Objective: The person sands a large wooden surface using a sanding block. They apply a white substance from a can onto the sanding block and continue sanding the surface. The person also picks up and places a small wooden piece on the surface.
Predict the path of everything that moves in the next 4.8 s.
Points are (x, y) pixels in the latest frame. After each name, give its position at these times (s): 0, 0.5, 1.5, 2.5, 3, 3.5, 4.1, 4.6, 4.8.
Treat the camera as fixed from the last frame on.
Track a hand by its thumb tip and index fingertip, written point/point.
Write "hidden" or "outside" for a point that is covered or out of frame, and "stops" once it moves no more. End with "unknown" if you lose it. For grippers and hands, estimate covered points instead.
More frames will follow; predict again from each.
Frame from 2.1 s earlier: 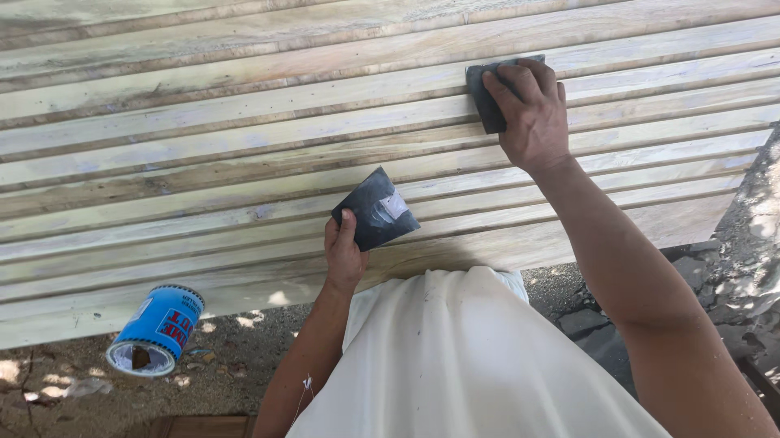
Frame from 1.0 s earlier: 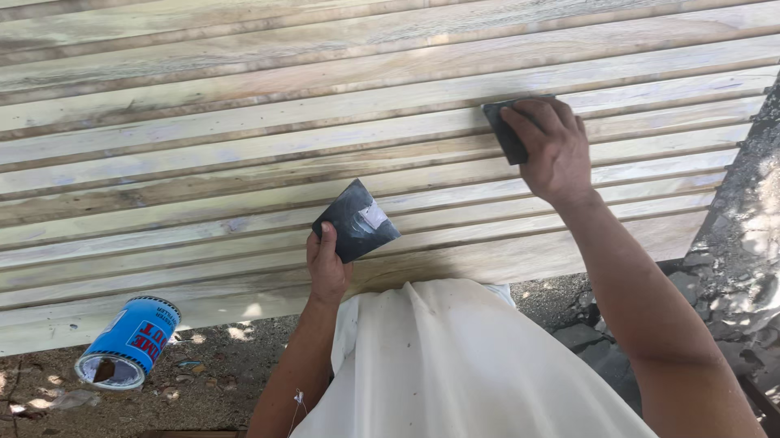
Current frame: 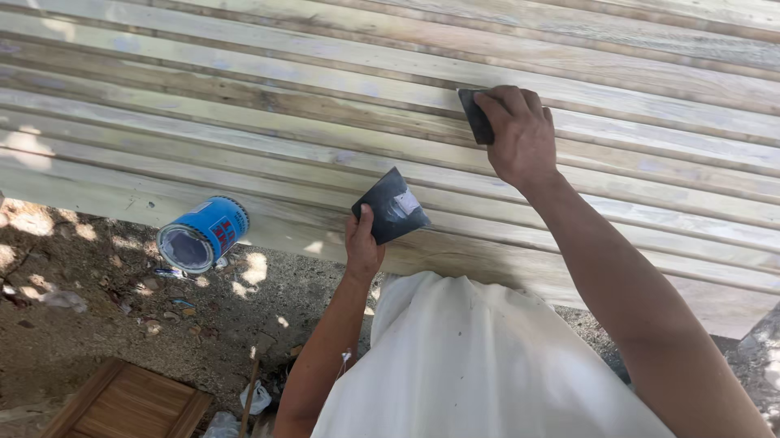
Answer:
dark scraper blade used as a sanding block: (477, 114) (441, 92) (387, 103) (356, 92) (352, 89) (356, 201) (297, 315) (399, 184) (420, 112)
dark scraper blade with a patch of white filler: (391, 207) (364, 206) (357, 203) (355, 203) (356, 202) (331, 217) (268, 292) (308, 226) (322, 218)
left hand: (362, 207)/(377, 199) (336, 201)/(353, 197) (332, 196)/(349, 190) (329, 199)/(349, 192) (328, 200)/(349, 194) (305, 220)/(324, 209) (258, 314)/(266, 273) (282, 239)/(309, 233) (297, 230)/(322, 222)
right hand: (495, 125)/(478, 96) (458, 108)/(441, 72) (406, 114)/(389, 82) (377, 112)/(355, 73) (372, 108)/(353, 68) (363, 211)/(341, 185) (301, 318)/(274, 294) (404, 188)/(383, 166) (435, 128)/(420, 100)

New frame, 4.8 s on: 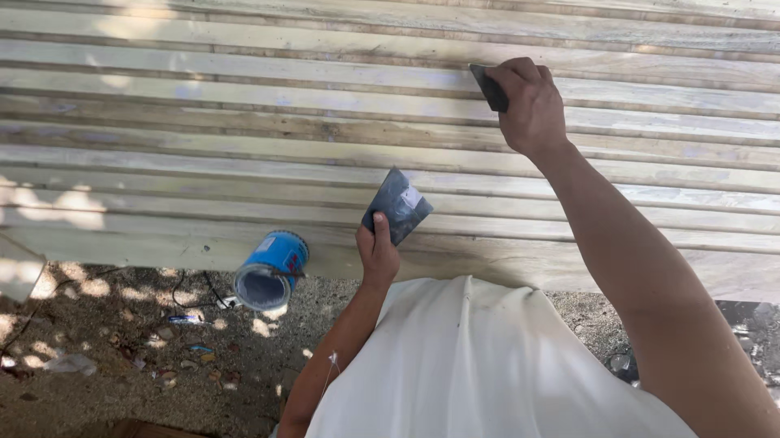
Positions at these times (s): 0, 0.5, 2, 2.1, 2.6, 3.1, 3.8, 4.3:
dark scraper blade used as a sanding block: (490, 86) (473, 84) (581, 93) (639, 107) (672, 102) (670, 82) (765, 90) outside
dark scraper blade with a patch of white filler: (397, 207) (402, 207) (421, 200) (429, 201) (501, 208) (553, 199) (560, 193) (578, 196)
left hand: (377, 220)/(394, 212) (383, 209)/(400, 206) (398, 203)/(410, 196) (406, 200)/(418, 196) (482, 205)/(489, 198) (537, 200)/(543, 194) (546, 197)/(547, 197) (568, 191)/(566, 191)
right hand: (505, 99)/(490, 74) (490, 89)/(472, 68) (598, 107)/(583, 79) (648, 110)/(644, 82) (683, 102)/(675, 81) (685, 95)/(672, 67) (770, 103)/(770, 81) outside

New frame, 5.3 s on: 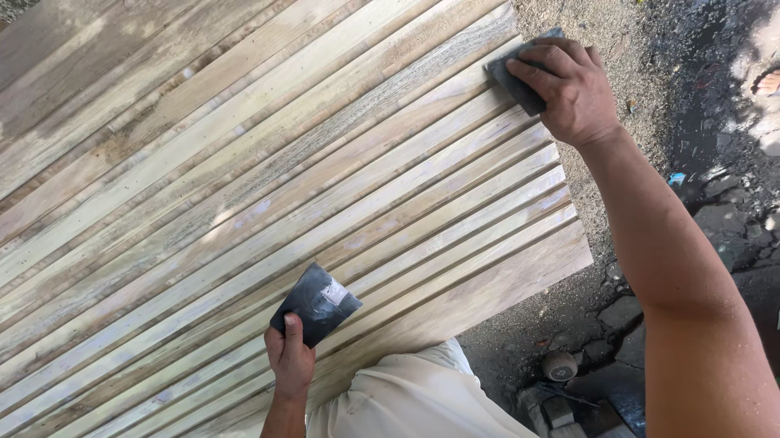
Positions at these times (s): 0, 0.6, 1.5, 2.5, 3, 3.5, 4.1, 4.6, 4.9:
dark scraper blade used as a sanding block: (519, 77) (450, 184) (237, 347) (121, 375) (4, 340) (7, 347) (25, 330) (70, 267) (85, 248)
dark scraper blade with a patch of white filler: (317, 304) (321, 289) (241, 350) (184, 373) (202, 374) (192, 376) (191, 378) (215, 379) (226, 391)
left hand: (286, 313)/(307, 296) (300, 305)/(321, 307) (226, 372)/(254, 361) (172, 395)/(196, 374) (191, 387)/(215, 372) (184, 392)/(200, 367) (183, 393)/(195, 367) (202, 396)/(219, 369) (212, 410)/(229, 386)
right hand: (528, 84)/(516, 66) (453, 188)/(435, 175) (258, 349)/(224, 342) (148, 381)/(111, 379) (14, 339)/outside (12, 343)/outside (35, 326)/(11, 325) (71, 264)/(56, 261) (100, 245)/(68, 240)

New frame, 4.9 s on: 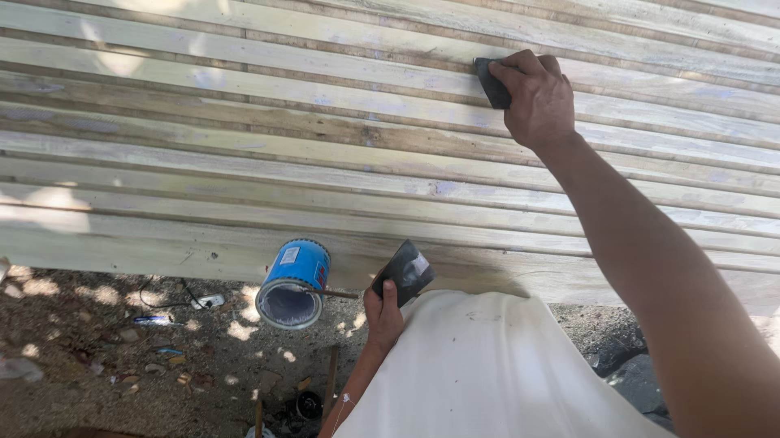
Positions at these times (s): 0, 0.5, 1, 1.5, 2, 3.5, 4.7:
dark scraper blade used as a sanding block: (492, 83) (399, 81) (296, 78) (270, 78) (239, 71) (79, 71) (29, 72)
dark scraper blade with a patch of white filler: (403, 274) (249, 394) (163, 336) (147, 340) (140, 347) (31, 250) (38, 244)
left hand: (388, 281)/(398, 272) (217, 411)/(228, 390) (127, 349)/(148, 332) (113, 356)/(136, 336) (105, 358)/(129, 339) outside/(29, 240) (4, 247)/(31, 238)
right hand: (511, 90)/(492, 68) (411, 84)/(390, 72) (321, 90)/(296, 72) (288, 88)/(261, 66) (247, 70)/(222, 59) (94, 74)/(64, 48) (47, 82)/(14, 58)

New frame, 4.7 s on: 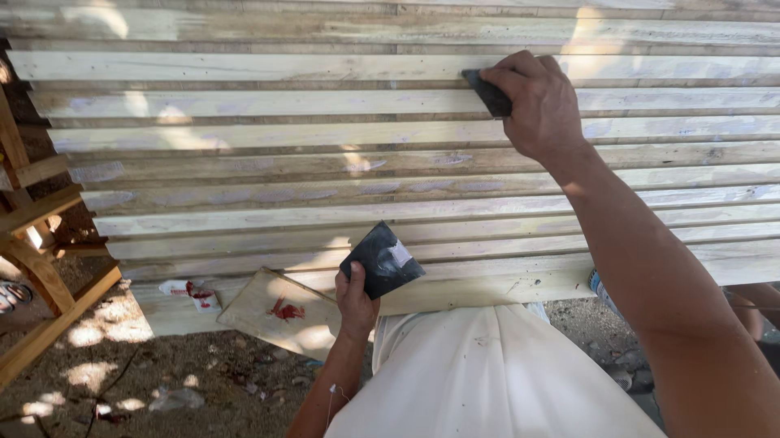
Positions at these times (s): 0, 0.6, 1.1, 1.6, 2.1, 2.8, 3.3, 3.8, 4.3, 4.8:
dark scraper blade used as a sanding block: (489, 92) (459, 94) (437, 105) (455, 134) (403, 108) (385, 109) (404, 326) (368, 436) (296, 404) (214, 304)
dark scraper blade with a patch of white filler: (381, 260) (380, 260) (379, 257) (376, 255) (375, 262) (377, 257) (350, 312) outside (247, 420) (97, 404)
left hand: (353, 264)/(368, 254) (350, 264)/(366, 250) (350, 263)/(367, 249) (346, 262)/(367, 250) (349, 266)/(365, 252) (350, 265)/(364, 252) (342, 338)/(338, 301) outside/(306, 421) outside/(241, 398) (57, 432)/(72, 395)
right hand: (504, 102)/(480, 79) (474, 102)/(454, 76) (452, 110)/(433, 87) (475, 152)/(453, 121) (427, 119)/(400, 88) (408, 111)/(379, 93) (422, 338)/(390, 318) outside/(341, 433) (310, 413)/(280, 403) (226, 315)/(204, 293)

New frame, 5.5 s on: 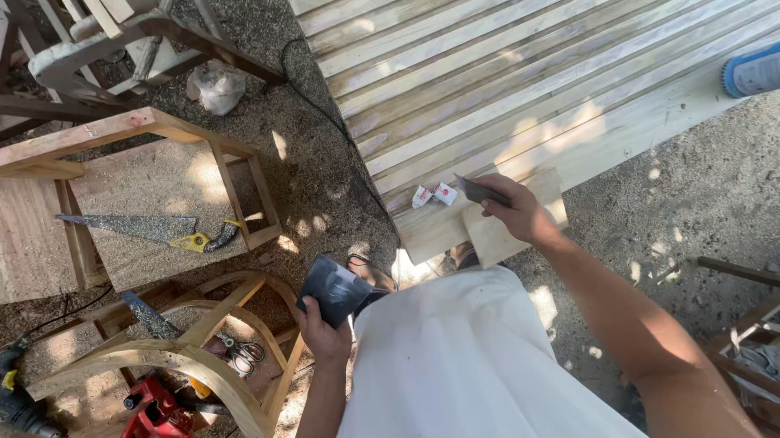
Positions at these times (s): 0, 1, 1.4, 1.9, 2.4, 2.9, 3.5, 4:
dark scraper blade used as a sanding block: (481, 191) (656, 280) (655, 335) (532, 206) (382, 106) (365, 99) (382, 94) (377, 86)
dark scraper blade with a patch of white filler: (333, 291) (387, 257) (492, 251) (429, 223) (340, 207) (329, 197) (326, 194) (332, 183)
small wooden board with a red smear: (514, 221) (541, 231) (541, 231) (541, 231) hidden hidden hidden hidden
left hand: (302, 292)/(315, 271) (364, 248)/(378, 237) (473, 234)/(475, 228) (404, 221)/(409, 211) (312, 210)/(322, 205) (304, 201)/(315, 195) (300, 197)/(312, 190) (308, 187)/(319, 179)
right hand: (485, 199)/(476, 175) (659, 275)/(658, 261) (658, 343)/(654, 318) (538, 220)/(530, 196) (396, 108)/(378, 98) (376, 100)/(356, 94) (393, 89)/(372, 84) (392, 85)/(370, 77)

